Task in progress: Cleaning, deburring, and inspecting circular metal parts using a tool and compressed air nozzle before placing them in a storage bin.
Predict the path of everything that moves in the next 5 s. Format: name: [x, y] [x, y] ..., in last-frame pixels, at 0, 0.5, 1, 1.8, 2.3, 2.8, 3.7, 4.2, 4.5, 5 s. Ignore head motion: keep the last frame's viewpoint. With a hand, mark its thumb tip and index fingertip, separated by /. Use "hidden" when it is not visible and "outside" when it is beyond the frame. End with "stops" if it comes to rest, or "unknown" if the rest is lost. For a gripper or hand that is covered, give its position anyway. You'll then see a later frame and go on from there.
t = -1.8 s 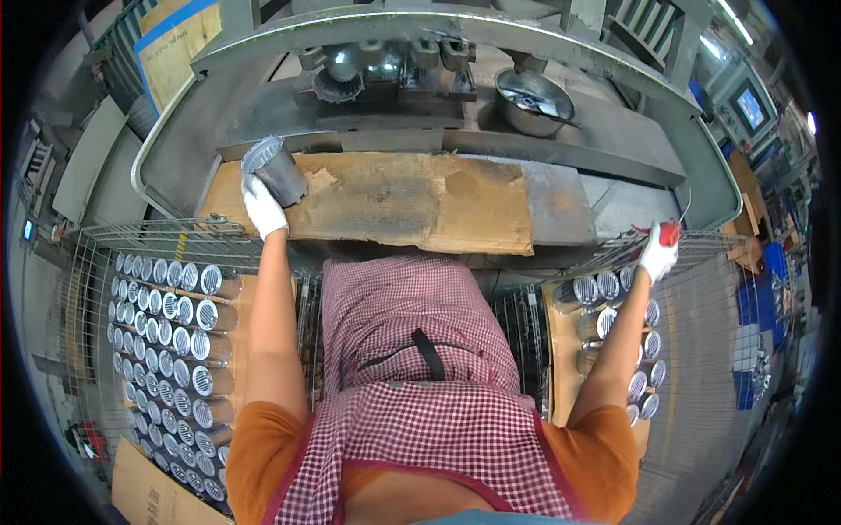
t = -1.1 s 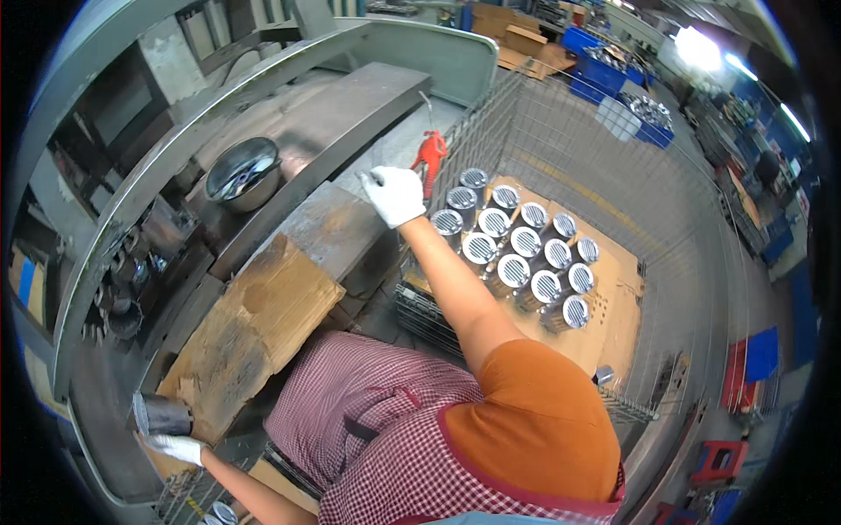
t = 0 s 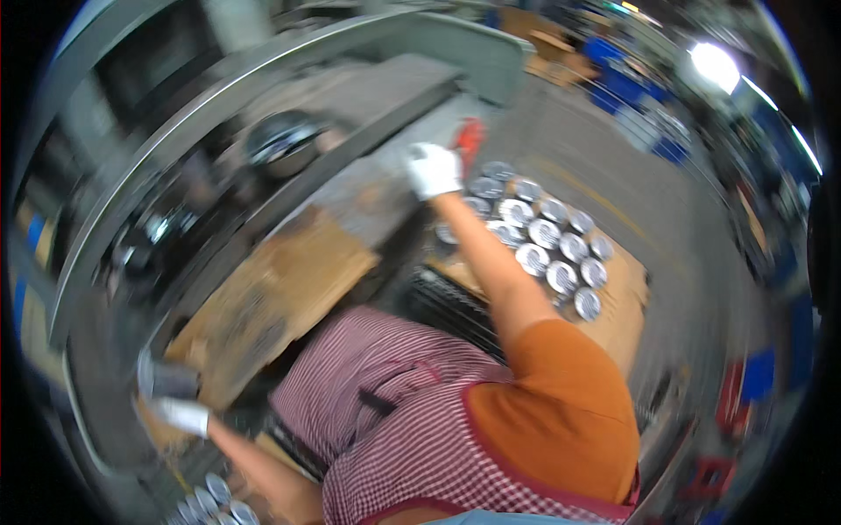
finned metal cylinder housing: [168, 377] [168, 377] [168, 377] [168, 377] [168, 377] [168, 377] [168, 377] [143, 331] [114, 277] [120, 283]
finned metal cylinder housing: [134, 255] [134, 255] [134, 255] [134, 255] [134, 255] [115, 281] [168, 198] [170, 210] stops
finned metal cylinder housing: hidden [201, 188] [201, 188] [192, 177] [234, 249] [248, 303] stops
left hand: [156, 395]/[144, 390] [162, 392]/[154, 390] [164, 394]/[155, 391] [168, 396]/[155, 400] [173, 276]/[153, 285] [133, 266]/[128, 274] [143, 318]/[142, 342] [113, 333]/[123, 331] [110, 271]/[120, 276] [144, 262]/[137, 281]
right hand: [414, 154]/[417, 152] [336, 186]/[337, 180] [255, 269]/[277, 264] [188, 182]/[194, 167] [201, 237]/[213, 224] [229, 289]/[226, 269] [192, 230]/[203, 216] [280, 213]/[289, 205] [380, 206]/[384, 200] [440, 169]/[445, 157]

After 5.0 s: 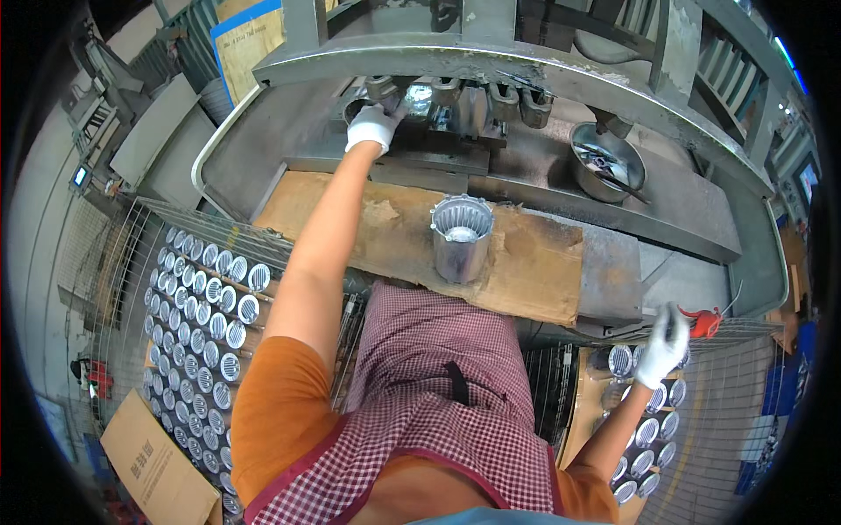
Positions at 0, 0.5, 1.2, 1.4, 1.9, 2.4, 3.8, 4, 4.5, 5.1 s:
finned metal cylinder housing: [461, 238] [462, 235] [512, 251] [507, 259] [506, 261] [474, 234] [458, 220] stops
red air blow gun: [704, 323] [714, 312] [552, 318] [549, 314] [548, 316] [603, 296] [701, 324] stops
thin dark-handled hand tool: [624, 188] [624, 188] [624, 188] [624, 188] [624, 188] [624, 188] [626, 187] [612, 188] [504, 94] [613, 137]
left hand: [404, 111]/[380, 114] [471, 244]/[432, 185] [523, 271]/[519, 235] [515, 284]/[509, 243] [513, 284]/[505, 242] [497, 260]/[461, 212] [404, 206]/[400, 204] [408, 206]/[403, 206] [407, 207]/[403, 206] [409, 210]/[404, 198]
right hand: [664, 311]/[675, 307] [702, 304]/[709, 310] [539, 325]/[557, 302] [533, 324]/[554, 307] [530, 328]/[559, 319] [586, 302]/[605, 287] [624, 195]/[630, 189] [616, 207]/[625, 197] [511, 108]/[521, 100] [625, 141]/[630, 139]

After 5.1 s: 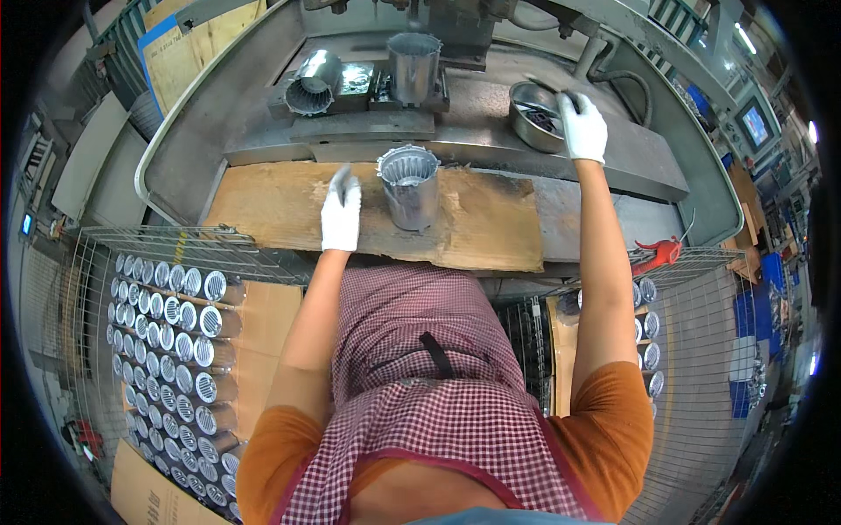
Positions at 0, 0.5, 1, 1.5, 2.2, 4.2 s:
finned metal cylinder housing: [410, 186] [434, 212] [520, 293] [565, 406] [584, 417] hidden
thin dark-handled hand tool: [552, 91] [565, 134] hidden hidden hidden hidden
left hand: [359, 185]/[351, 175] [416, 245]/[410, 230] [488, 332]/[498, 296] [416, 192]/[399, 169] [417, 199]/[402, 184] [284, 343]/[271, 318]
right hand: [564, 93]/[568, 92] [563, 181]/[585, 159] [585, 276]/[512, 252] [556, 411]/[588, 395] [566, 419]/[597, 407] [633, 202]/[635, 211]

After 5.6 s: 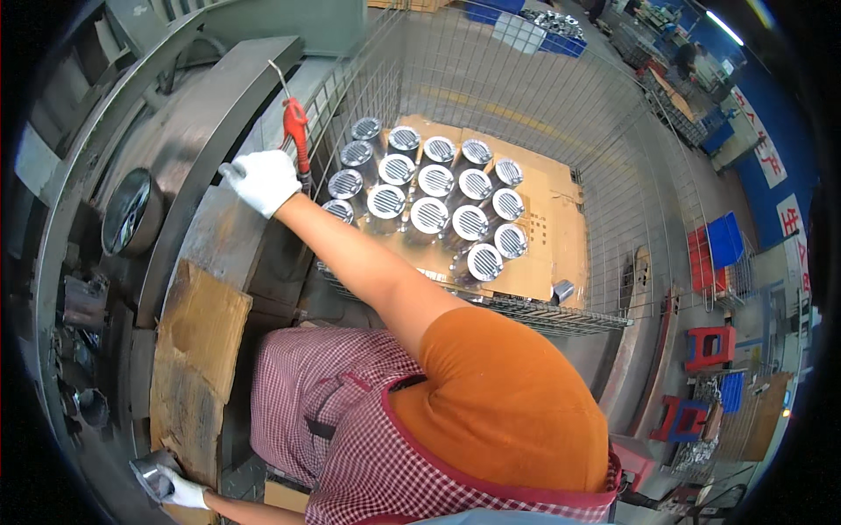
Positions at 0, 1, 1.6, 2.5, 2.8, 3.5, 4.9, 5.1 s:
left hand: [156, 463]/[152, 484] [158, 472]/[145, 467] [152, 458]/[140, 455] [155, 459]/[148, 467] [157, 462]/[152, 473] [156, 460]/[155, 480] [172, 487]/[172, 488] unknown
right hand: [225, 171]/[244, 178] [226, 166]/[245, 176] [226, 168]/[244, 176] [226, 167]/[244, 174] [227, 167]/[245, 176] [230, 166]/[250, 173] [256, 147]/[273, 140] [256, 147]/[272, 141]

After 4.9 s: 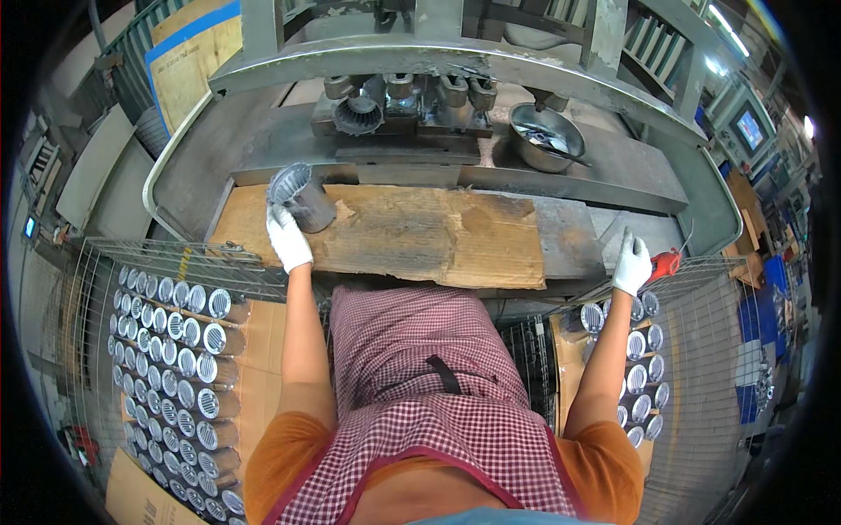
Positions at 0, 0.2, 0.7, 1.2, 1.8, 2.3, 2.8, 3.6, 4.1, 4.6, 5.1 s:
finned metal cylinder housing: [359, 110] [359, 110] [359, 110] [359, 110] [359, 110] [359, 110] [331, 100] [420, 89] [418, 101] stops
finned metal cylinder housing: [453, 108] [453, 108] [453, 108] [453, 108] [453, 108] [461, 101] [440, 213] stops
finned metal cylinder housing: [302, 198] [302, 198] [302, 198] [302, 198] [302, 198] [302, 198] [302, 198] [302, 198] [303, 165] [320, 101] [319, 112]
right hand: [627, 232]/[631, 240] [627, 231]/[631, 240] [628, 230]/[631, 241] [627, 230]/[631, 240] [574, 201]/[580, 188] [455, 91]/[467, 86] [438, 223]/[452, 198] [414, 129]/[432, 128] [485, 150]/[495, 152] [617, 259]/[625, 251] [661, 247]/[675, 256]

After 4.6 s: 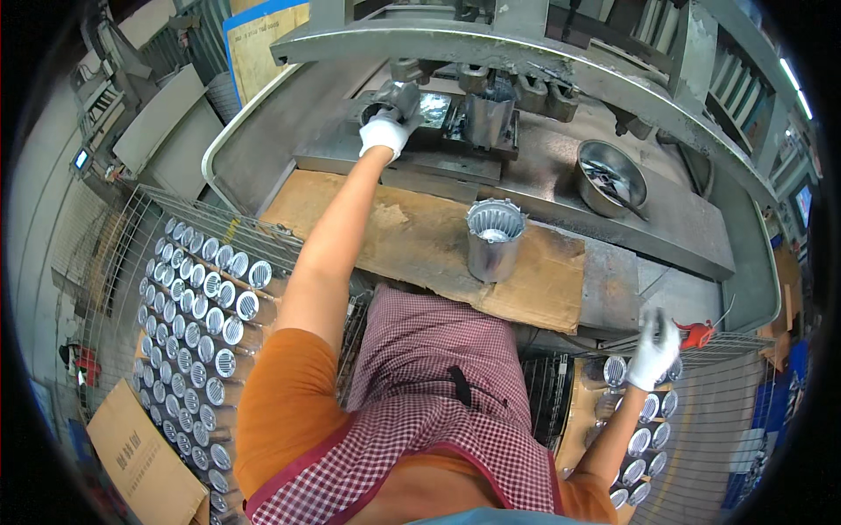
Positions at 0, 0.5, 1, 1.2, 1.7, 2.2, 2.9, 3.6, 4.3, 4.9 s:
finned metal cylinder housing: [494, 240] [494, 240] [550, 248] [548, 255] [537, 258] [533, 252] [479, 234] stops
red air blow gun: [695, 336] [705, 328] [596, 330] [582, 317] [558, 317] [555, 312] [697, 330] stops
thin dark-handled hand tool: [626, 205] [626, 205] [626, 205] [626, 205] [626, 205] [626, 205] [626, 205] [626, 205] [635, 191] [620, 175]
left hand: [420, 118]/[399, 113] [436, 159]/[402, 135] [549, 276]/[561, 246] [548, 281]/[553, 259] [537, 282]/[532, 266] [535, 277]/[531, 259] [401, 188]/[381, 177] [424, 216]/[410, 212] stops
right hand: [652, 318]/[662, 311] [698, 314]/[710, 325] [576, 331]/[585, 321] [560, 322]/[574, 308] [541, 327]/[558, 324] [535, 323]/[548, 309] [698, 316]/[718, 332] [672, 285]/[667, 301] [637, 195]/[643, 193] [630, 184]/[633, 178]

